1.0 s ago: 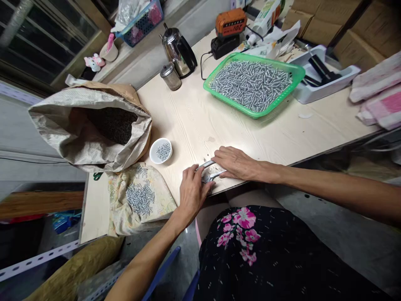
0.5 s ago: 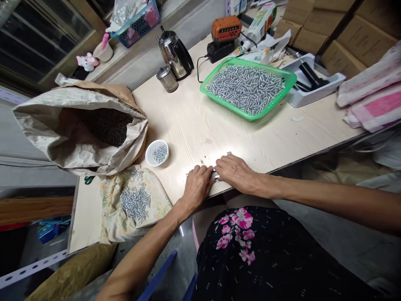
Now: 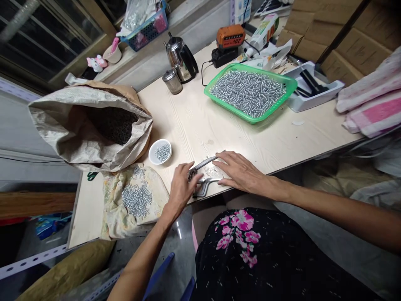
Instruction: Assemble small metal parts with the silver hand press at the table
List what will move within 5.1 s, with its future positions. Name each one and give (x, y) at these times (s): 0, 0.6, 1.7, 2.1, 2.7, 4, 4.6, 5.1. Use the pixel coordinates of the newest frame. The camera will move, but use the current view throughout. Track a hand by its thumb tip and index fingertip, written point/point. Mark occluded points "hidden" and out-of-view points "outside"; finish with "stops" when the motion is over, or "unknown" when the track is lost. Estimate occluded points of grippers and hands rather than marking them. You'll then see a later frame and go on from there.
left hand: (200, 174)/(196, 166) (184, 187)/(185, 191) (145, 184)/(149, 186) (196, 187)/(194, 190) (201, 187)/(197, 192) (196, 188)/(194, 192) (213, 181)/(213, 166) (214, 180)/(211, 171)
right hand: (220, 180)/(214, 166) (216, 178)/(219, 182) (217, 177)/(219, 181) (218, 176)/(219, 180) (220, 176)/(219, 180) (218, 177)/(207, 163) (221, 177)/(220, 168) (219, 177)/(219, 171)

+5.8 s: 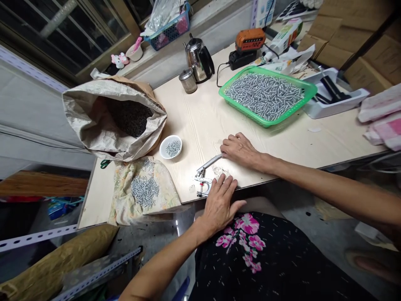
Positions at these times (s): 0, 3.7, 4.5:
right hand: (223, 153)/(224, 153) (224, 190)/(218, 179) (224, 184)/(221, 180)

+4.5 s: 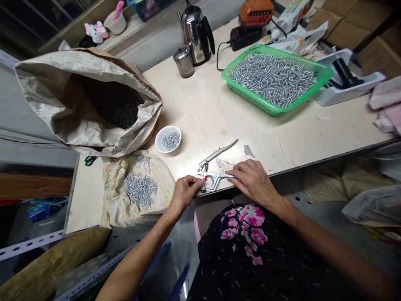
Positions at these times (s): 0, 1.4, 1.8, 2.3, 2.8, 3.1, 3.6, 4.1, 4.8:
silver hand press pliers: (214, 171) (218, 169) (225, 162) (225, 161) (213, 165) stops
small metal pin: hidden hidden hidden hidden hidden hidden hidden (173, 171) (205, 175)
left hand: (206, 181)/(202, 185) (218, 180)/(214, 168) (228, 168)/(225, 155) (225, 164)/(222, 159) (204, 176)/(199, 181) (186, 169)/(184, 174) (141, 168)/(140, 173) (172, 167)/(173, 170) (204, 175)/(202, 180)
right hand: (230, 178)/(227, 174) (231, 173)/(230, 163) (231, 163)/(228, 156) (228, 161)/(228, 159) (232, 171)/(231, 168) (232, 167)/(232, 172) (233, 169)/(230, 170) stops

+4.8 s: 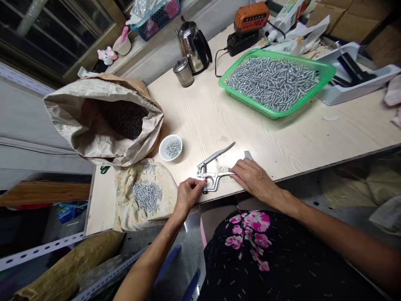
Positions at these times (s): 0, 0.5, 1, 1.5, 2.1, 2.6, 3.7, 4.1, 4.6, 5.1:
silver hand press pliers: (212, 171) (212, 172) (212, 175) (217, 172) (224, 173) (213, 175) stops
left hand: (205, 182)/(204, 187) (207, 183)/(203, 190) (208, 185)/(204, 191) (219, 182)/(214, 169) (227, 177)/(227, 173) (207, 171)/(202, 165) (151, 178)/(152, 180) (159, 179)/(161, 180) (203, 184)/(202, 187) (204, 185)/(201, 190)
right hand: (232, 175)/(232, 174) (232, 175)/(232, 175) (227, 179)/(219, 151) (227, 175)/(225, 163) (230, 171)/(232, 175) (230, 176)/(225, 159) (230, 179)/(231, 180) stops

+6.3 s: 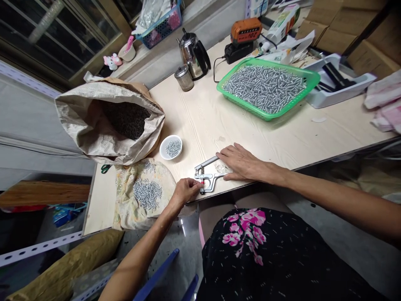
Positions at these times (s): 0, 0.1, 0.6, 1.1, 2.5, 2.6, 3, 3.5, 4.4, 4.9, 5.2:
silver hand press pliers: (209, 174) (208, 174) (219, 171) (221, 174) (210, 172) (210, 172) (210, 172) (210, 171) (211, 172) (210, 175) (210, 176)
left hand: (202, 184)/(199, 190) (203, 182)/(200, 184) (221, 178)/(221, 163) (224, 178)/(220, 177) (146, 168)/(149, 171) (150, 172)/(151, 175) (153, 176)/(154, 177) (207, 182)/(205, 185) (208, 184)/(204, 190) (212, 185)/(205, 192) (206, 184)/(202, 190)
right hand: (224, 177)/(217, 160) (224, 175)/(219, 163) (226, 175)/(223, 165) (230, 177)/(226, 181) (227, 172)/(230, 175) (227, 172)/(230, 175) (227, 172)/(228, 174) (228, 170)/(228, 174) (224, 174)/(218, 155) (224, 175)/(216, 158) (224, 173)/(220, 162)

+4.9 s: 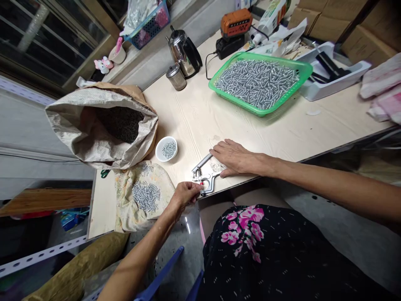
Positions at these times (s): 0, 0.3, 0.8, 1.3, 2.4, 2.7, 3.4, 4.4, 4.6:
silver hand press pliers: (207, 175) (206, 175) (210, 172) (215, 171) (205, 177) stops
left hand: (208, 185)/(201, 192) (202, 184)/(199, 190) (212, 179)/(208, 165) (217, 174)/(217, 171) (192, 188)/(192, 192) (152, 160)/(153, 160) (151, 171)/(154, 170) (204, 188)/(199, 190) (204, 189)/(199, 191)
right hand: (220, 174)/(212, 157) (220, 172)/(215, 162) (221, 173)/(216, 162) (222, 168)/(221, 170) (221, 176)/(224, 180) stops

